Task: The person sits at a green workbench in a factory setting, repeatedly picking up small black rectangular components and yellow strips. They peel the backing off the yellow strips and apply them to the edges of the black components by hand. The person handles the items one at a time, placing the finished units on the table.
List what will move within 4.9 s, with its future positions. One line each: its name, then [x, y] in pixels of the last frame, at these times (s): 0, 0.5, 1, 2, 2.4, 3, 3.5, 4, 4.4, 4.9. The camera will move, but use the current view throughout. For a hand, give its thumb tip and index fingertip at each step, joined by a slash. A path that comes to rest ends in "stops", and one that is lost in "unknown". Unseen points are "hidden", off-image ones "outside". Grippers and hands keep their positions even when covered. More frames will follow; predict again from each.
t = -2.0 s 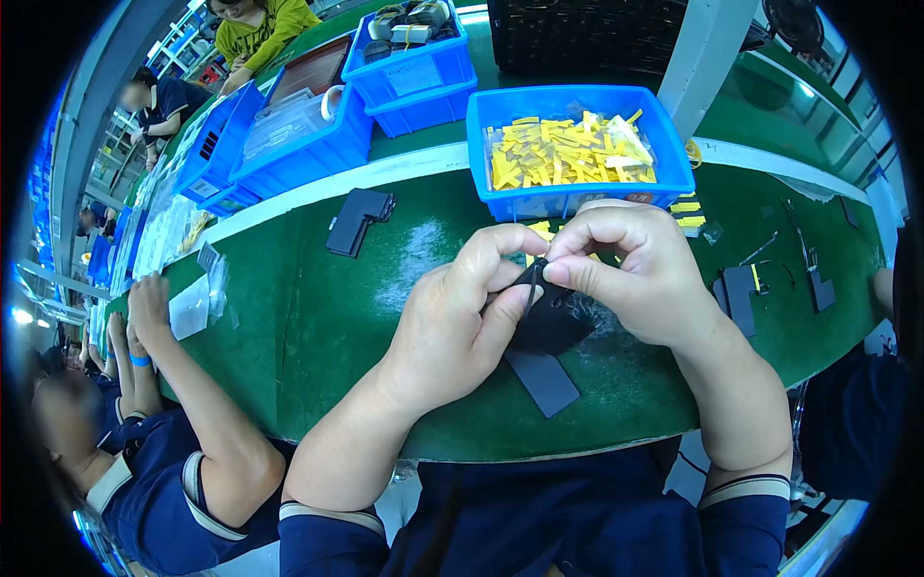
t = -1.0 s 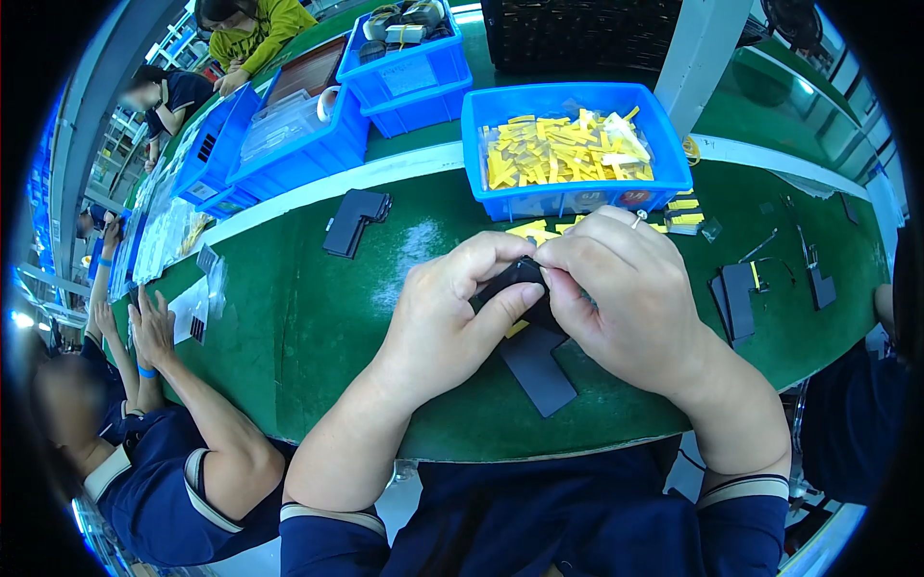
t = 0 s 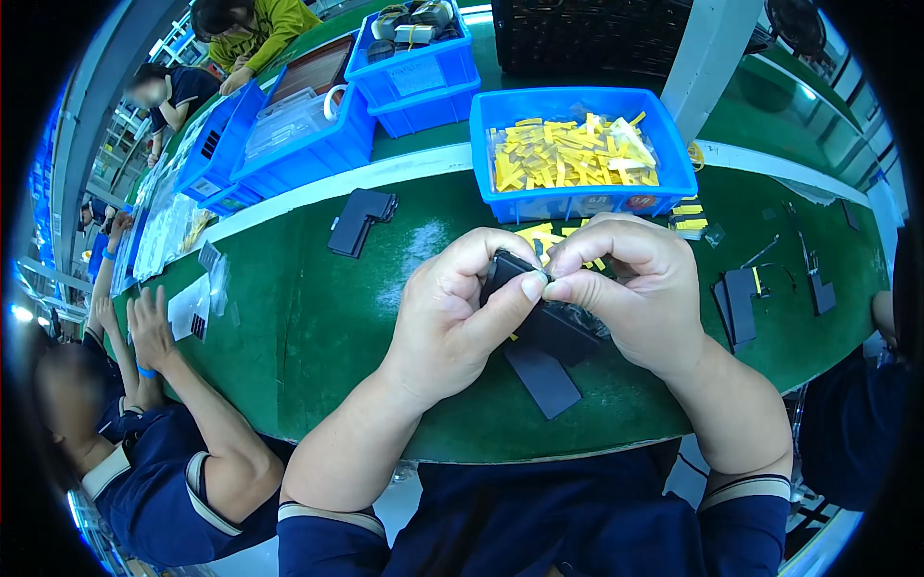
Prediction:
black L-shaped component: [546, 317] [534, 333] [537, 287] [535, 289] [542, 300] [544, 298] [544, 304] [542, 300] [536, 297] [534, 291]
left hand: [536, 282]/[536, 270] [540, 292]/[543, 285] [527, 274]/[527, 197] [531, 276]/[526, 240] [516, 271]/[516, 264] [511, 276]/[518, 268] [513, 281]/[509, 273] [514, 275]/[516, 265] [525, 286]/[518, 268] [510, 284]/[505, 274]
right hand: [545, 288]/[558, 273] [544, 291]/[566, 282] [553, 258]/[553, 235] [554, 260]/[560, 251] [553, 258]/[556, 250] [556, 260]/[559, 251] [552, 267]/[558, 259] [556, 264]/[563, 255] [554, 278]/[556, 260] [559, 267]/[564, 253]

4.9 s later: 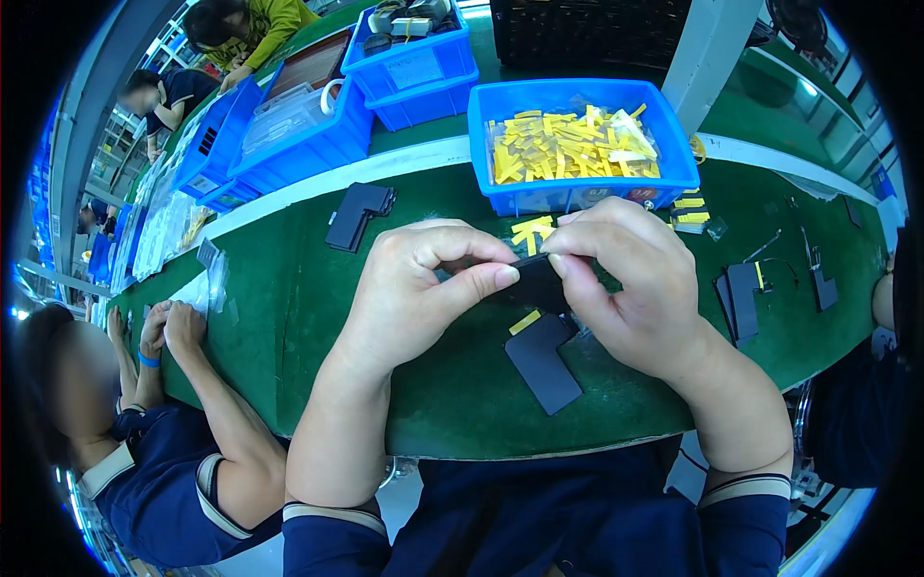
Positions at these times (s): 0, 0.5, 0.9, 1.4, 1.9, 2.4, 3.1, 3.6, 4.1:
left hand: [509, 279]/[504, 268] [501, 266]/[493, 260] [504, 269]/[496, 263] [506, 269]/[498, 262] [519, 272]/[512, 255] [508, 264]/[504, 250] [512, 266]/[501, 252] [515, 266]/[511, 254] [511, 256]/[502, 251]
right hand: [559, 262]/[563, 247] [564, 250]/[553, 227] [571, 249]/[557, 237] [568, 248]/[562, 232] [562, 266]/[555, 243] [555, 261]/[552, 248] [566, 250]/[569, 240] [556, 262]/[560, 250] [558, 250]/[565, 241]

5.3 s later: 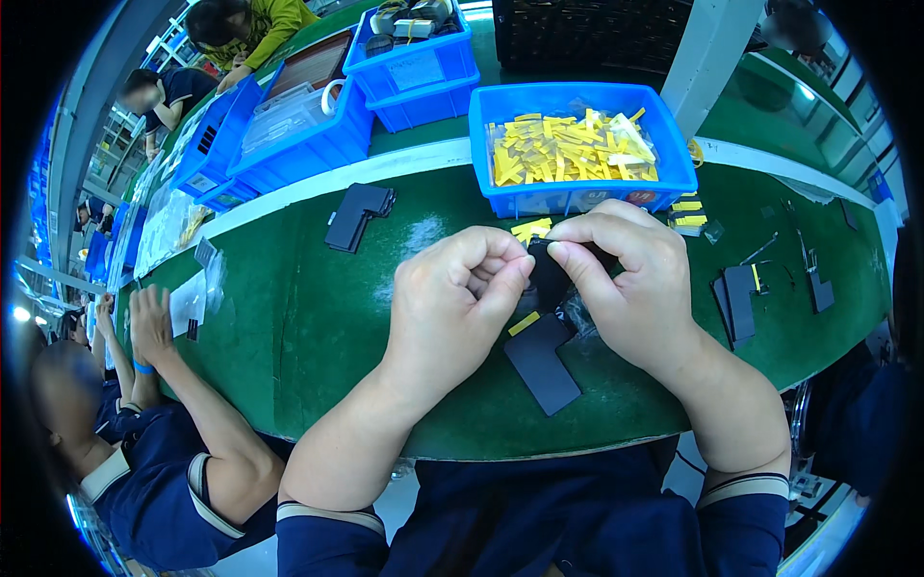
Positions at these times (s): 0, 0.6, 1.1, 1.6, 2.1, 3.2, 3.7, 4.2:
left hand: [524, 260]/[521, 260] [517, 252]/[510, 238] [525, 268]/[511, 268] [536, 276]/[522, 277] [532, 281]/[516, 267] [528, 267]/[525, 259] [530, 277]/[519, 270] [536, 286]/[530, 267]
right hand: [561, 250]/[564, 240] [560, 250]/[566, 241] [559, 253]/[565, 244] [560, 260]/[563, 252] [559, 265]/[562, 256] [569, 239]/[560, 231] [552, 262]/[550, 246] [578, 238]/[573, 230]

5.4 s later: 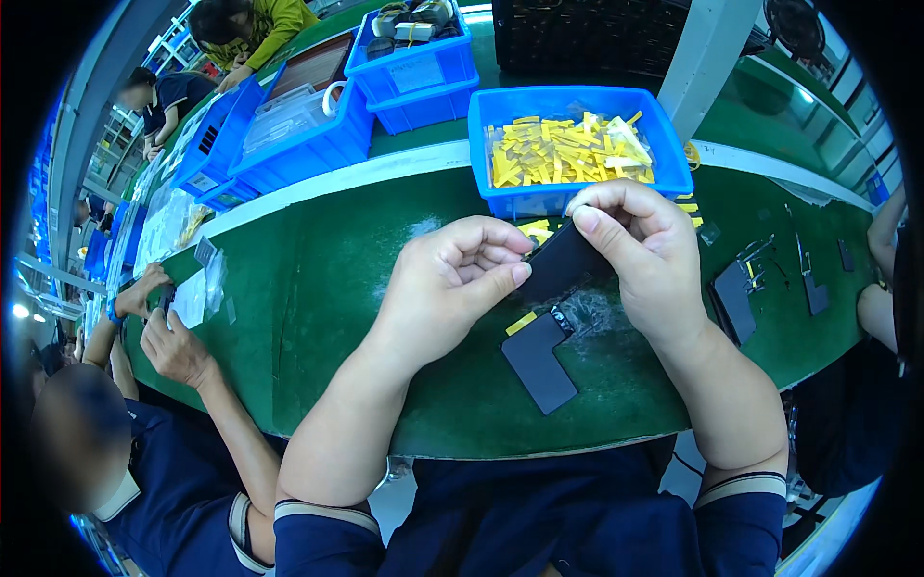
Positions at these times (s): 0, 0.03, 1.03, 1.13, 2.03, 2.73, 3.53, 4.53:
black L-shaped component: [560, 263] [559, 262] [573, 252] [561, 243] [367, 217] [358, 224] stops
black L-shaped component: [537, 358] [537, 358] [537, 358] [537, 358] [537, 358] [555, 352] [537, 278] [544, 279]
left hand: [522, 274]/[522, 240] [520, 274]/[520, 239] [533, 270]/[546, 221] [514, 256]/[515, 192] [347, 224]/[322, 211] [558, 330]/[536, 306] [515, 262]/[510, 224] [513, 261]/[505, 225]
right hand: [579, 211]/[574, 210] [579, 212]/[575, 211] [604, 207]/[596, 194] [591, 209]/[583, 187] [566, 232]/[560, 194] [574, 232]/[576, 204] [585, 214]/[578, 189] [565, 221]/[563, 218]

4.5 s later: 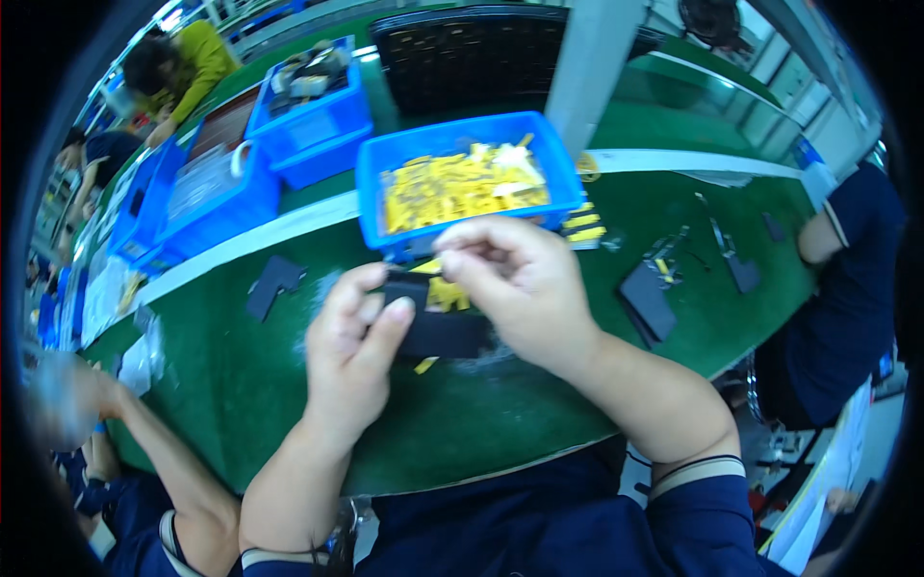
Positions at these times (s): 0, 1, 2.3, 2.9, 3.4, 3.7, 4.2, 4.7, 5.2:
black L-shaped component: [429, 320] [423, 333] [428, 350] [428, 349] [427, 334] [416, 324] [419, 342] [415, 367] [419, 326]
left hand: [402, 306]/[393, 272] [397, 308]/[399, 274] [428, 324]/[416, 306] [432, 320]/[419, 305] [421, 309]/[412, 293] [405, 296]/[404, 282] [418, 311]/[417, 292] [431, 329]/[431, 317] [428, 317]/[408, 249]
right hand: [445, 261]/[444, 257] [437, 270]/[423, 261] [441, 307]/[444, 302] [459, 307]/[456, 294] [446, 304]/[438, 282] [438, 308]/[441, 290] [438, 318]/[447, 305] [434, 335]/[450, 316] [436, 300]/[431, 289]

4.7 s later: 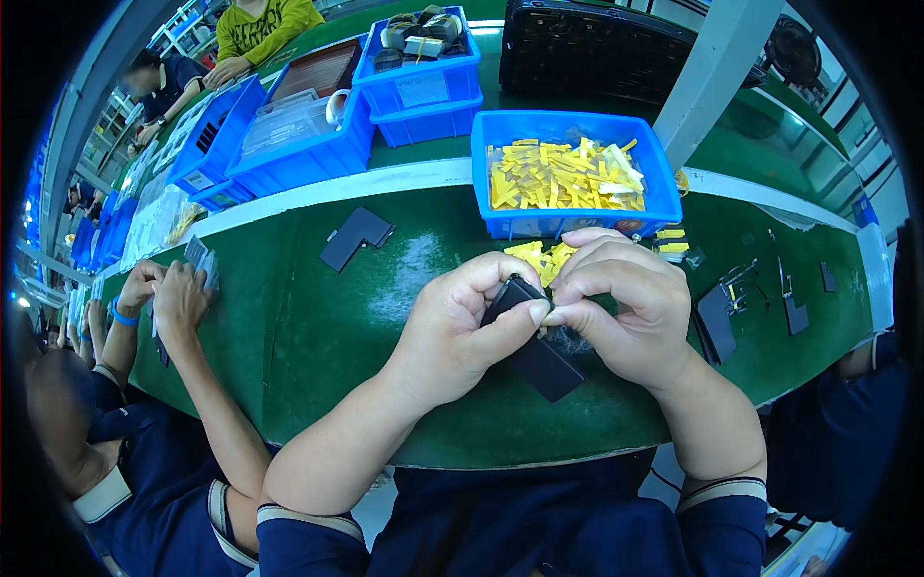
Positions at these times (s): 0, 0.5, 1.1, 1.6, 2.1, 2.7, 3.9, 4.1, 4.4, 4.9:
black L-shaped component: [533, 343] [539, 304] [538, 299] [541, 302] [540, 309] [538, 311] [532, 309] [533, 300] [535, 304] [530, 311]
left hand: [543, 309]/[543, 297] [531, 297]/[533, 227] [526, 290]/[516, 276] [518, 288]/[517, 276] [527, 294]/[521, 275] [513, 286]/[518, 277] [519, 291]/[513, 274] [512, 286]/[509, 270] [519, 289]/[517, 269] [510, 293]/[512, 279]
right hand: [543, 316]/[564, 300] [546, 282]/[544, 270] [541, 273]/[535, 263] [547, 271]/[545, 262] [552, 277]/[559, 267] [545, 281]/[553, 270] [547, 282]/[554, 274] [557, 270]/[564, 261] [555, 274]/[561, 263] [549, 285]/[553, 275]

